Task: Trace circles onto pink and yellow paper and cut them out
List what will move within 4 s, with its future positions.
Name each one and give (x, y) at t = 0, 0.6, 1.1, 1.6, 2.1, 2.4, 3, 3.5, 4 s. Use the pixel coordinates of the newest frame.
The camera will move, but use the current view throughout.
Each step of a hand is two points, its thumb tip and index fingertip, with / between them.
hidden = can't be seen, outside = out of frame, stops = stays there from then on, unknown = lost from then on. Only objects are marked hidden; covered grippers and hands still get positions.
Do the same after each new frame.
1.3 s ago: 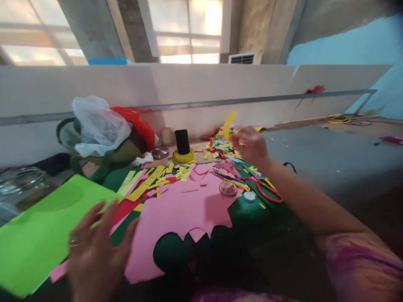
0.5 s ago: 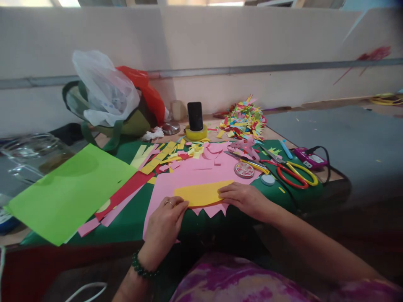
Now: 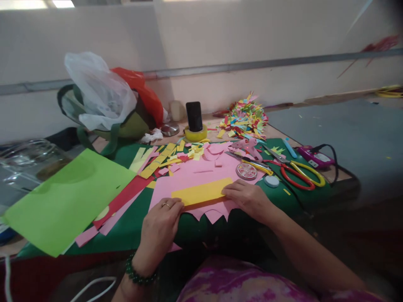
left hand: (180, 205)/(185, 206) (178, 193)/(177, 200) (177, 191)/(177, 197) (183, 197)/(184, 205) (182, 193)/(180, 201) (182, 195)/(179, 202) (182, 196)/(178, 203) (182, 195)/(179, 201) (179, 196)/(177, 192)
right hand: (229, 192)/(221, 194) (225, 182)/(225, 186) (224, 182)/(226, 186) stops

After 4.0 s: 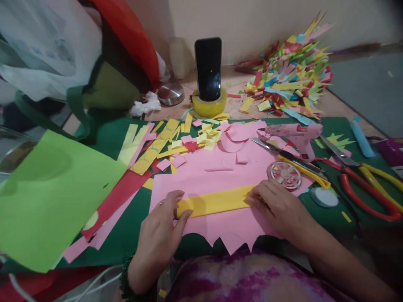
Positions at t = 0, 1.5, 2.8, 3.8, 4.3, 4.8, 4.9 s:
yellow and black utility knife: (297, 163) (297, 163) (297, 163) (321, 167) (316, 224) (313, 228) (315, 233)
left hand: (185, 207)/(182, 196) (215, 260)/(199, 212) (220, 254)/(196, 214) (274, 258)/(256, 203) (266, 249)/(253, 201) stops
right hand: (249, 194)/(253, 202) (258, 217)/(250, 215) (277, 215)/(262, 211) (331, 178)/(333, 178) (353, 250)/(329, 226) (336, 244)/(320, 228) (338, 246)/(321, 230)

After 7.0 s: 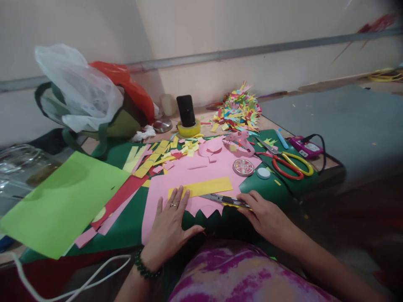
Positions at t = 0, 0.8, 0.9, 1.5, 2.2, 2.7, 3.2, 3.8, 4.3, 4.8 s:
yellow paper strip: hidden hidden hidden hidden hidden hidden hidden (193, 199) (180, 194) (200, 201)
yellow and black utility knife: (227, 200) (218, 203) (214, 202) (198, 207) (238, 172) (225, 170) (218, 166) (232, 173) stops
left hand: (201, 225)/(189, 191) (191, 234)/(181, 191) (192, 235)/(180, 191) (193, 234)/(182, 191) (185, 203)/(178, 188) (195, 197)/(192, 187) (184, 189)/(192, 193) (184, 195)/(188, 194) (178, 189)/(177, 189) (194, 188)/(194, 189)
right hand: (243, 206)/(237, 200) (231, 207)/(225, 203) (228, 208)/(222, 204) (209, 213)/(205, 208) (250, 178)/(250, 173) (234, 177)/(230, 171) (222, 183)/(218, 185) (219, 205)/(208, 211) (221, 185)/(212, 175) (220, 207)/(210, 212)

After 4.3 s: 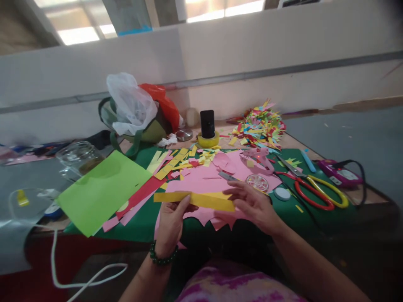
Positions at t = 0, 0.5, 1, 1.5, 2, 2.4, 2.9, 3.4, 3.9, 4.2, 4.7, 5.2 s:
yellow paper strip: (195, 200) (212, 210) (209, 202) (218, 214) (206, 204) (204, 205) (200, 207) (216, 234) (220, 242) (219, 245) (217, 233) (218, 230)
left hand: (194, 195)/(192, 195) (208, 196)/(208, 198) (208, 194)/(204, 192) (224, 205)/(222, 217) (197, 189)/(198, 186) (194, 192)/(185, 181) (201, 198)/(198, 187) (218, 243)/(229, 239) (228, 250)/(228, 251) (229, 250)/(223, 258) (222, 242)/(215, 239) (219, 238)/(213, 236)
right hand: (235, 199)/(227, 187) (232, 220)/(221, 223) (237, 224)/(229, 225) (223, 214)/(227, 214) (231, 227)/(229, 229) (233, 246)/(219, 210) (225, 233)/(216, 229) (212, 219)/(220, 222) (218, 236)/(221, 212) (222, 233)/(224, 210) (226, 226)/(228, 207) (226, 221)/(229, 203)

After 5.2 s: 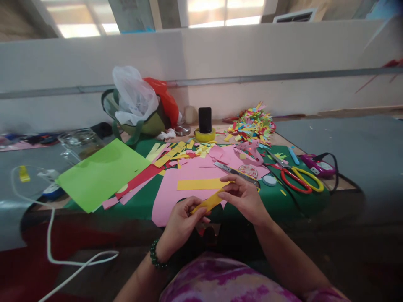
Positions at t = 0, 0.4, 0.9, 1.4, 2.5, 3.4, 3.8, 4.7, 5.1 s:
yellow paper strip: (210, 202) (211, 199) (210, 203) (209, 194) (187, 209) (194, 207) (194, 207) (206, 180) (200, 177)
yellow and black utility knife: (239, 175) (239, 175) (239, 175) (239, 175) (241, 191) (223, 197) (220, 195) (221, 169) (221, 169)
left hand: (211, 207)/(206, 209) (204, 199)/(197, 204) (200, 199)/(193, 207) (200, 198)/(199, 184) (202, 198)/(200, 193) (207, 193)/(202, 206) (208, 193)/(205, 215) (203, 176)/(198, 181) (204, 177)/(206, 182)
right hand: (217, 194)/(220, 182) (221, 192)/(225, 180) (223, 199)/(225, 189) (222, 195)/(227, 194) (246, 195)/(242, 186) (233, 202)/(225, 192) (230, 199)/(223, 190) (214, 172)/(214, 173) (220, 180)/(218, 185)

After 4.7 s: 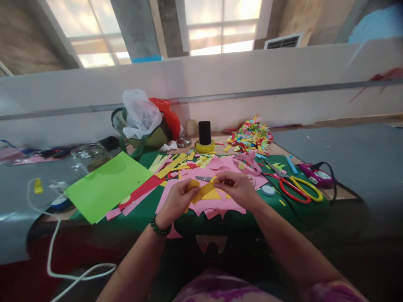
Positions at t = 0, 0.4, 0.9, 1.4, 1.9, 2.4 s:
yellow paper strip: (204, 190) (199, 187) (203, 194) (205, 196) (208, 199) (211, 204)
left hand: (201, 186)/(197, 191) (202, 187)/(205, 192) (203, 190)/(206, 190) (207, 201)/(203, 196) (206, 203)/(205, 203) (213, 207)/(213, 208)
right hand: (212, 182)/(212, 183) (217, 190)/(215, 195) (214, 194)/(218, 197) (216, 194)/(221, 195) (219, 193)/(225, 186) (215, 201)/(222, 194)

